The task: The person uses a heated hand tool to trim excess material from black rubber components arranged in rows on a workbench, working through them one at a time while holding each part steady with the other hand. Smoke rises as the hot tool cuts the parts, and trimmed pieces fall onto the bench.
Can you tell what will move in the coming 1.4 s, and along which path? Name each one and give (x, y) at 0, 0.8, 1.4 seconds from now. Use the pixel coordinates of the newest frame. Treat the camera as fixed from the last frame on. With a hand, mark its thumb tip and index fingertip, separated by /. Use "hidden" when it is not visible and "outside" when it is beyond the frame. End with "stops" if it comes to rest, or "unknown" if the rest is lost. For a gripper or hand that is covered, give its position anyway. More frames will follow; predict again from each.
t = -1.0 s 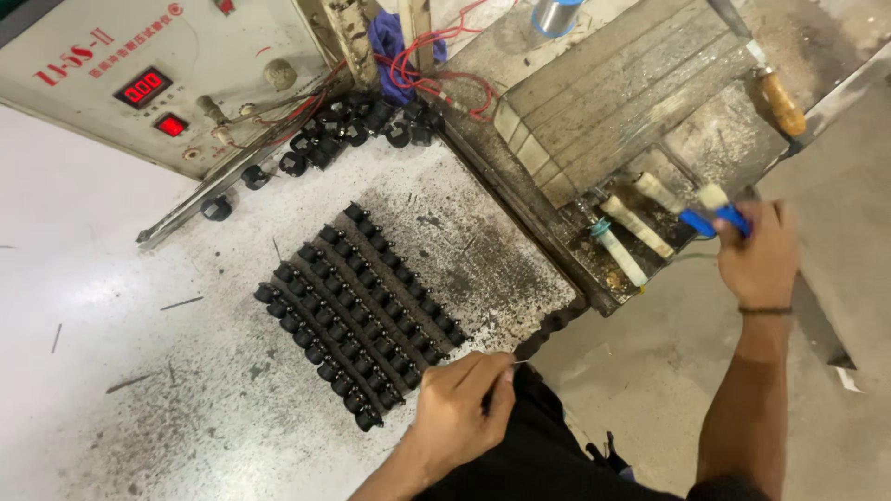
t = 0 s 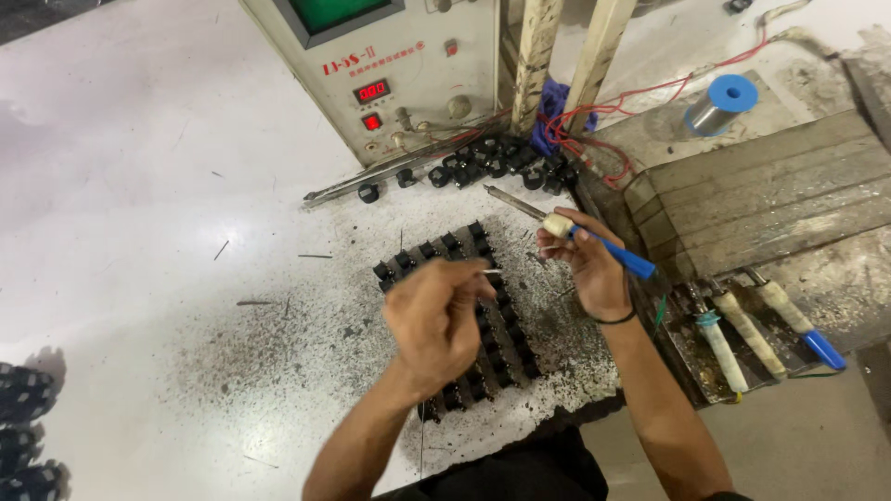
thin solder wire: (487, 273) (431, 344) (428, 350)
left hand: (462, 271)/(487, 268) (471, 231)/(476, 224) (472, 228)/(478, 220)
right hand: (587, 233)/(561, 213) (560, 232)/(554, 229) (565, 226)/(557, 229)

